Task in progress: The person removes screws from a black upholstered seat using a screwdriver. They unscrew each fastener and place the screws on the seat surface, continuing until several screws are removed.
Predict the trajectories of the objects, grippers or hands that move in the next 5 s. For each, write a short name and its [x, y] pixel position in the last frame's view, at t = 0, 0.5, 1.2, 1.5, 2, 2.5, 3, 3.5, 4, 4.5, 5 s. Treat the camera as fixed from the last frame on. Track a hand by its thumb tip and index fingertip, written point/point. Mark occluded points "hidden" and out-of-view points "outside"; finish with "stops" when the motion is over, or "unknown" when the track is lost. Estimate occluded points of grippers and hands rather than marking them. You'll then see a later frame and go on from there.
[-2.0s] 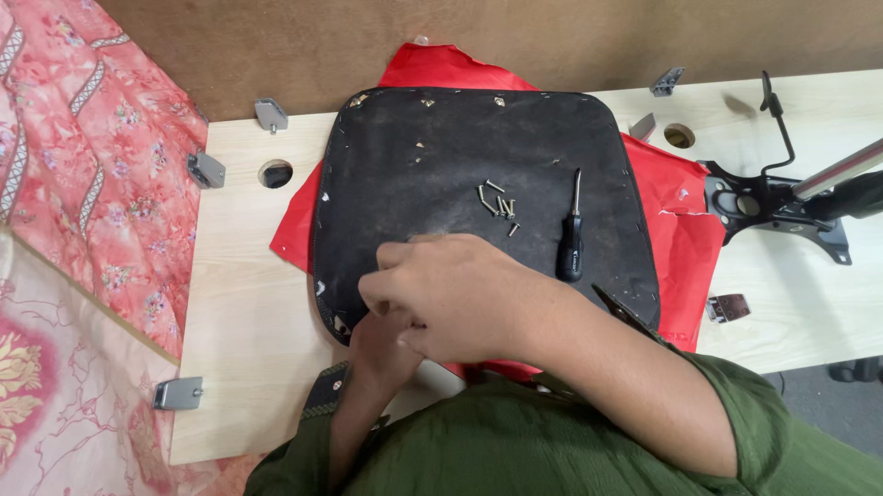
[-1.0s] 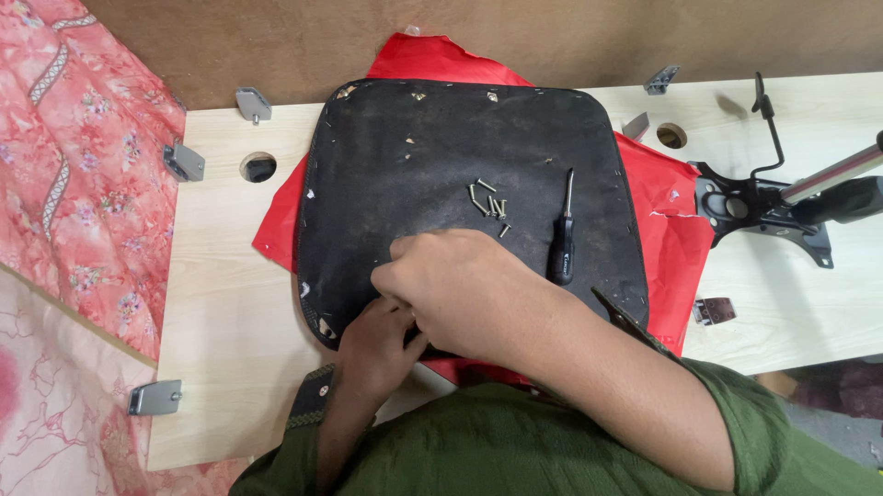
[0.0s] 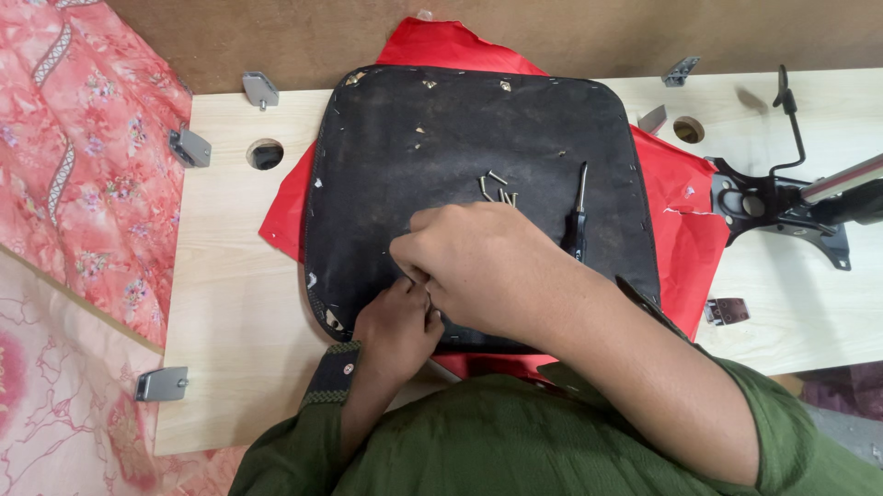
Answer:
left hand: [434, 315]/[424, 301] [438, 333]/[427, 324] [442, 336]/[426, 327] [442, 330]/[426, 328] [438, 341]/[438, 330] [451, 332]/[434, 327] [449, 327]/[435, 322] [444, 337]/[436, 329] [444, 337]/[441, 329] [450, 351]/[444, 329] [451, 330]/[435, 322]
right hand: [433, 284]/[427, 277] [466, 264]/[453, 253] [463, 260]/[450, 246] [463, 257]/[451, 245] [465, 255]/[455, 240] [459, 253]/[445, 244] [458, 261]/[442, 245] [457, 259]/[442, 245] [465, 259]/[448, 246] [458, 266]/[445, 244] [459, 265]/[447, 246]

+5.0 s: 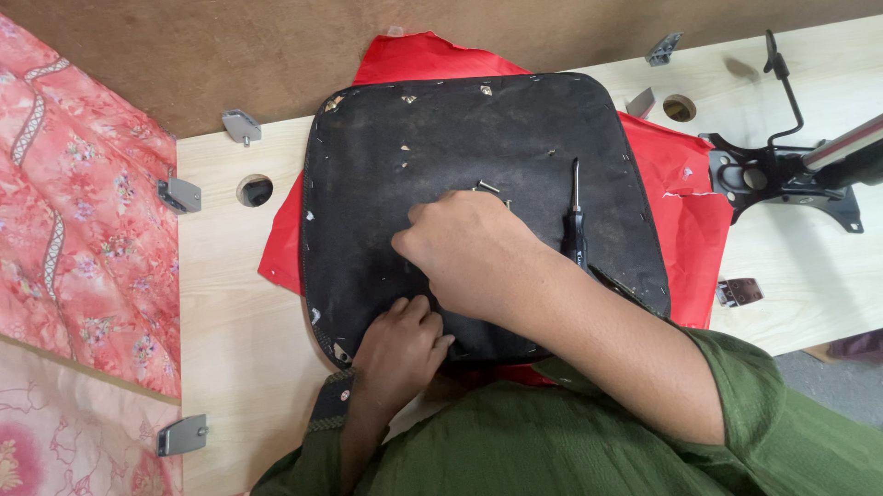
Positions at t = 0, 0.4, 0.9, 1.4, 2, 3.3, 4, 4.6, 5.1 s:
black-handled screwdriver: hidden hidden hidden hidden [499, 221] [561, 260] [553, 291] [572, 290] [677, 221]
black upholstered seat: [480, 220] [480, 220] [480, 220] [480, 220] [480, 220] [480, 220] [452, 234] [455, 236] [471, 245]
left hand: [450, 340]/[433, 334] [446, 353]/[441, 346] [436, 350]/[431, 341] [442, 363]/[432, 355] [439, 268]/[434, 262] [365, 281]/[351, 241] [356, 277]/[328, 238] [373, 296]/[335, 261] [407, 343]/[362, 296]
right hand: [444, 278]/[429, 261] [446, 278]/[431, 261] [443, 281]/[428, 261] [443, 275]/[431, 260] [496, 204]/[514, 187] [551, 270]/[556, 244] [553, 305]/[549, 277] [579, 295]/[570, 269] [678, 218]/[687, 198]

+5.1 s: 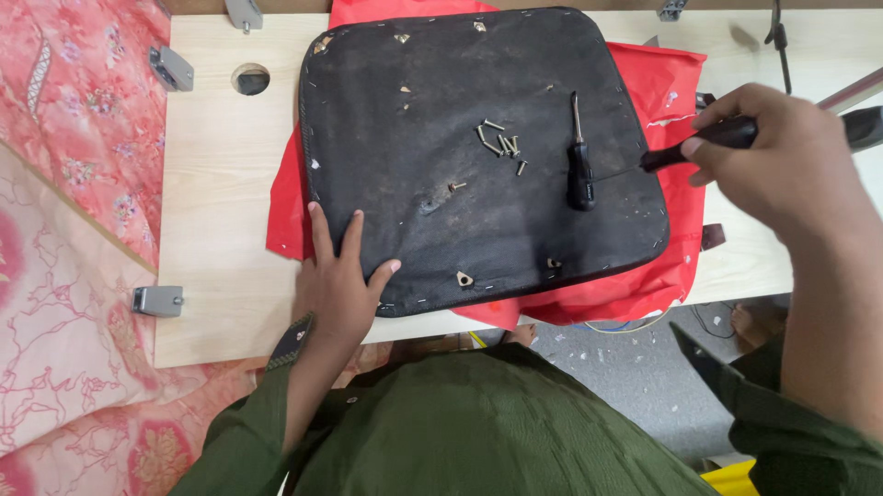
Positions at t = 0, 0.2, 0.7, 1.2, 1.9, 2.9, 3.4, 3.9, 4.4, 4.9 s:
black-handled screwdriver: [686, 149] [698, 146] [643, 162] [586, 31] outside outside outside outside outside outside
black upholstered seat: [476, 163] [481, 165] [476, 184] [462, 174] [459, 144] stops
left hand: [397, 266]/[356, 213] [393, 271]/[311, 216] [404, 304]/[317, 239] [380, 299]/[302, 231] [403, 131]/[389, 101] [394, 115]/[394, 93] [397, 117]/[394, 90] [397, 122]/[394, 93] [401, 125]/[395, 84] [403, 127]/[395, 85]
right hand: [688, 144]/[700, 125] [715, 138]/[727, 118] [661, 168]/[671, 142] [610, 34]/[599, 6] outside outside outside outside outside outside

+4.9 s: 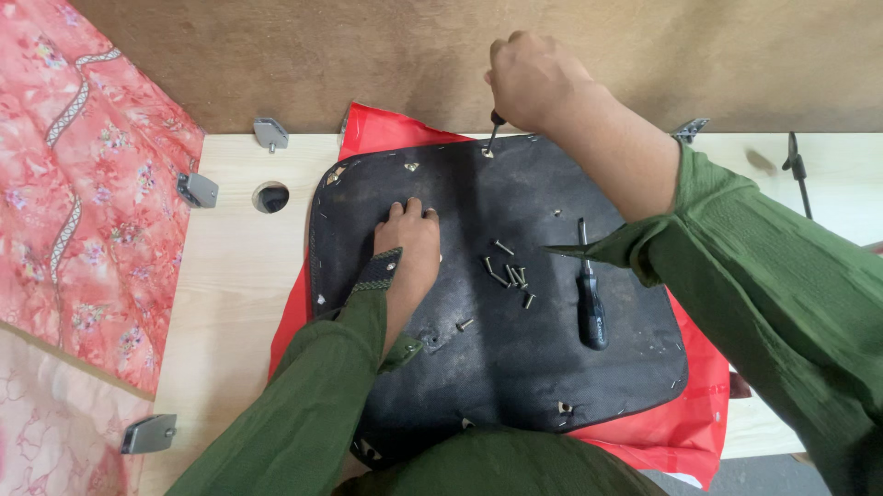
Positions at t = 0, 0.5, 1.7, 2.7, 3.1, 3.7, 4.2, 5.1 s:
black-handled screwdriver: [498, 116] [492, 118] [506, 115] [513, 112] [506, 103] [386, 152] [400, 156] [522, 139]
left hand: [432, 252]/[427, 214] [431, 252]/[428, 214] [428, 247]/[429, 206] [435, 255]/[430, 203] [434, 254]/[428, 205] [403, 219]/[407, 220] [387, 173]/[393, 151] [492, 190]/[464, 129]
right hand: [489, 78]/[504, 66] [501, 104]/[494, 100] [500, 88]/[505, 77] [502, 91]/[529, 68] [508, 108]/[508, 88] [479, 183]/[475, 154] [482, 219]/[471, 200] [525, 140]/[523, 116]

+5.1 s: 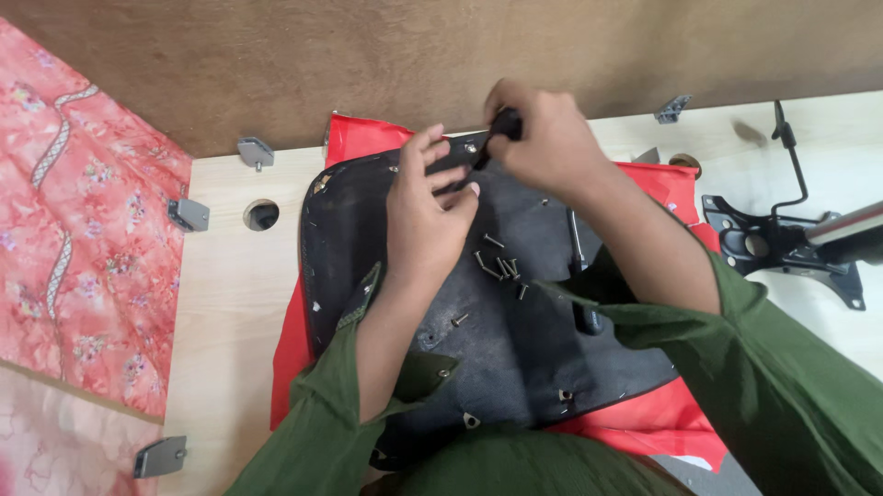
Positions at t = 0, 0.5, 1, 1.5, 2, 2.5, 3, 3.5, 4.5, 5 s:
black-handled screwdriver: [495, 139] [501, 82] [499, 88] [476, 103] [484, 112] [481, 96] [481, 100] stops
left hand: [471, 192]/[436, 134] [445, 264]/[435, 229] stops
right hand: [499, 139]/[494, 115] [511, 68]/[503, 50] [511, 75]/[501, 58] [485, 88]/[475, 85] [475, 76]/[496, 63] [469, 57]/[474, 47] [471, 62]/[495, 46] [485, 82]/[491, 53] [486, 87]/[474, 80] [467, 80]/[478, 49]

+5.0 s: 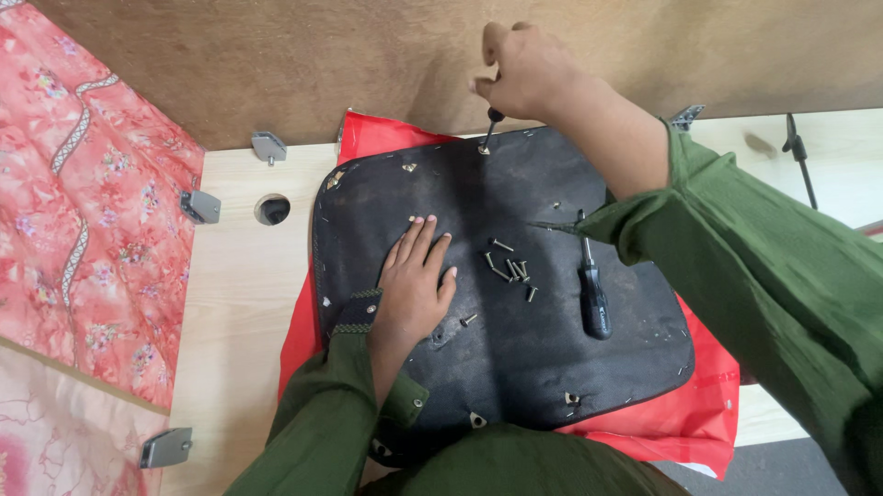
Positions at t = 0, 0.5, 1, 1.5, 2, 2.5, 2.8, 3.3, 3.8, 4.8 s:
black-handled screwdriver: [495, 112] [494, 108] [499, 103] [501, 96] [504, 110] [503, 118] [500, 121] [502, 117] [508, 119] [544, 224]
left hand: [452, 271]/[446, 236] [452, 271]/[446, 236] [453, 269]/[447, 234] [454, 269]/[448, 234] [453, 268]/[447, 234] [453, 269]/[447, 234] [453, 268]/[447, 234] [453, 267]/[448, 232] [446, 230]/[444, 226] [479, 153]/[485, 150]
right hand: [484, 86]/[496, 56] [494, 84]/[492, 71] [513, 98]/[501, 88] [517, 88]/[497, 85] [507, 97]/[506, 89] [524, 104]/[510, 113] [519, 110]/[503, 118] [517, 112]/[525, 89] [505, 107]/[515, 97] [574, 213]/[573, 231]

